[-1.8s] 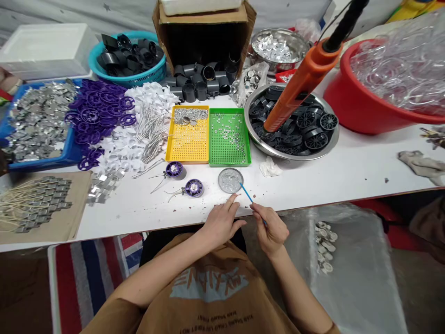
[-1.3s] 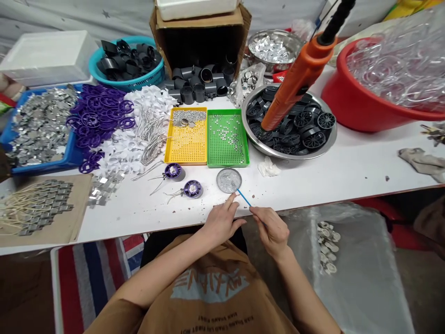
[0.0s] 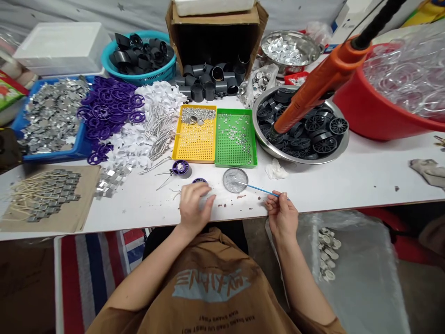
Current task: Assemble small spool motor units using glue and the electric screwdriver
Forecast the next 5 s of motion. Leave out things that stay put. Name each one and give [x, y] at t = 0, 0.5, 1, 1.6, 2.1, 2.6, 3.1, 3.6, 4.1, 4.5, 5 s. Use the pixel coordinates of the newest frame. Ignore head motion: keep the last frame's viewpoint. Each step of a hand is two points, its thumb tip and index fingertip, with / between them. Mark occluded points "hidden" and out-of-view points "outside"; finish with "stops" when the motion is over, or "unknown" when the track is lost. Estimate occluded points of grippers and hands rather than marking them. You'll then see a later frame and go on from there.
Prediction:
thin blue glue brush: [260, 189] [236, 189] [229, 184] [225, 178] [216, 176] [206, 175] [212, 177] [209, 179] [205, 183] [212, 186] [214, 180]
left hand: [215, 196]/[213, 190] [194, 188]/[196, 182] stops
right hand: [285, 192]/[275, 193] [252, 189]/[247, 187] [241, 184]/[235, 182] [236, 174]/[232, 174] [225, 172]/[222, 177] [207, 176]/[205, 179] [214, 176]/[211, 178] [214, 176]/[212, 181] [209, 184]/[205, 186] [219, 188]/[215, 191] [219, 178]/[216, 180]

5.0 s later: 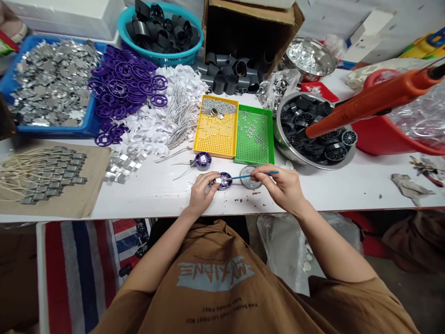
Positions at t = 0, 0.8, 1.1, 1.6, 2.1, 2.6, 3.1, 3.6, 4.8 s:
thin blue glue brush: [252, 175] [238, 178] [225, 174] [225, 169] [223, 177] [227, 176] [234, 173] [261, 166] [285, 183]
left hand: [219, 183]/[221, 177] [219, 184]/[221, 177] [218, 184]/[220, 177] [218, 183]/[220, 177] [218, 184]/[220, 178] [218, 184]/[221, 177] [219, 184]/[221, 177] [215, 177]/[220, 169] [230, 178]/[233, 172]
right hand: [258, 174]/[253, 176] [235, 179]/[233, 182] [222, 176]/[222, 181] [221, 170]/[223, 171] [223, 177]/[223, 180] [232, 176]/[229, 184] [235, 171]/[233, 176] [267, 160]/[261, 165] [300, 180]/[293, 181]

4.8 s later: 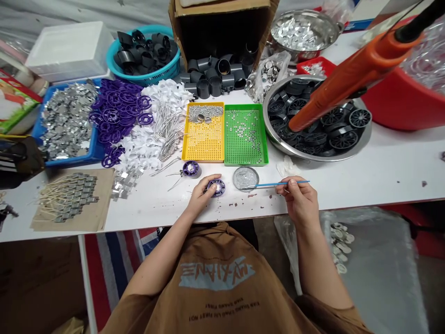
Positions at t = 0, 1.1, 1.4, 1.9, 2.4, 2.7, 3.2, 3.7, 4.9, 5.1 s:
thin blue glue brush: [275, 185] [275, 184] [273, 185] [275, 184] [277, 187] [279, 184] [273, 178] [277, 185] [251, 190] [253, 189]
left hand: [216, 184]/[220, 177] [221, 195]/[219, 188] [221, 188]/[222, 183] [223, 188]/[222, 178] [260, 220]/[257, 203] [260, 219]/[257, 201] [259, 220]/[257, 203] [257, 221]/[258, 209] [227, 195]/[217, 180] [227, 195]/[217, 180]
right hand: [290, 180]/[284, 181] [290, 184]/[284, 183] [288, 185]/[283, 184] [292, 184]/[286, 184] [287, 188]/[282, 188] [294, 183]/[288, 184] [288, 175]/[283, 179] [294, 185]/[288, 186] [264, 193]/[257, 189] [265, 191]/[259, 188]

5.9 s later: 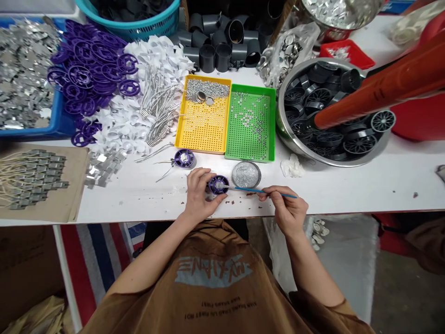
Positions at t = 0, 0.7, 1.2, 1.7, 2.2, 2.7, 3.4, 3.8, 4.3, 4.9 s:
thin blue glue brush: [259, 191] [260, 192] [271, 182] stops
crumpled white tissue: [292, 167] [292, 167] [292, 167] [292, 167] [307, 177] [244, 219] [227, 189] [226, 189] [229, 182] [234, 199]
left hand: [226, 193]/[217, 175] [226, 193]/[217, 175] [226, 193]/[217, 176] [227, 195]/[217, 174] [251, 217]/[261, 209] [239, 222]/[244, 223] [224, 193]/[219, 174] [222, 192]/[218, 175] [223, 191]/[216, 174] [223, 193]/[214, 172]
right hand: [272, 193]/[266, 190] [275, 194]/[268, 190] [285, 179]/[277, 179] [285, 191]/[285, 182] [315, 186]/[316, 180] [250, 223]/[247, 215] [229, 190]/[222, 186] [229, 187]/[219, 187] [233, 184]/[227, 178] [238, 198]/[238, 190]

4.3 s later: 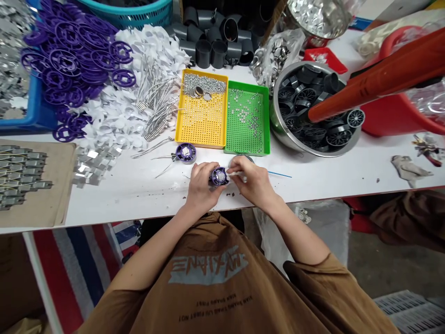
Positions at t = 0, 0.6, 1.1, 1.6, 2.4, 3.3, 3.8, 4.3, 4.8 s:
crumpled white tissue: [232, 173] [238, 190] [235, 202] [235, 192] [228, 180] [291, 178] stops
small round metal disc: [207, 96] [207, 96] [207, 96] [207, 96] [207, 96] [207, 96] [215, 136] [226, 193] [217, 178]
left hand: [226, 183]/[219, 166] [226, 185]/[219, 164] [229, 200]/[227, 183] [224, 198]/[230, 192] [225, 183]/[219, 167] [217, 189]/[214, 164] [208, 96]/[214, 103] [228, 196]/[224, 202] [212, 173]/[214, 166]
right hand: [237, 175]/[232, 169] [243, 187]/[241, 181] [239, 194]/[238, 192] [240, 190]/[236, 182] [234, 178]/[223, 181] [301, 176]/[298, 173] [311, 185]/[311, 178] [228, 200]/[228, 186] [217, 182]/[214, 172]

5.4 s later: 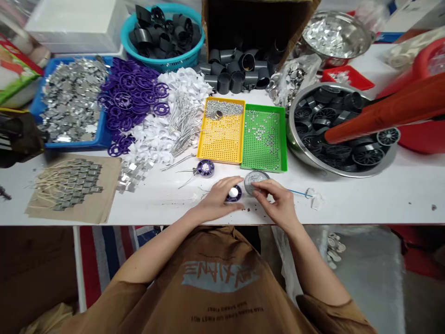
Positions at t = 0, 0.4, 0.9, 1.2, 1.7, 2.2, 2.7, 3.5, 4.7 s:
thin blue glue brush: [292, 191] [292, 191] [292, 191] [287, 188] [303, 204] [300, 199] [297, 196] [262, 194] [248, 189]
purple-topped spool motor unit: [233, 193] [173, 194] [168, 185] [164, 184] stops
purple-topped spool motor unit: [205, 168] [204, 168] [226, 190] stops
small round metal disc: [234, 192] [171, 194] [165, 187] [162, 182] stops
left hand: [241, 202]/[245, 182] [180, 199]/[178, 183] [192, 190]/[187, 173] [244, 207]/[245, 194] [272, 224]/[273, 212] [276, 223]/[274, 209] [238, 193]/[235, 181] [228, 198]/[225, 185] [230, 198]/[224, 186]
right hand: [255, 189]/[250, 183] [205, 177]/[197, 161] [260, 205]/[266, 194] [308, 193]/[302, 187] [305, 212]/[302, 204] [319, 204]/[309, 201] [320, 198]/[305, 198] [276, 195]/[268, 192] [259, 188]/[255, 192]

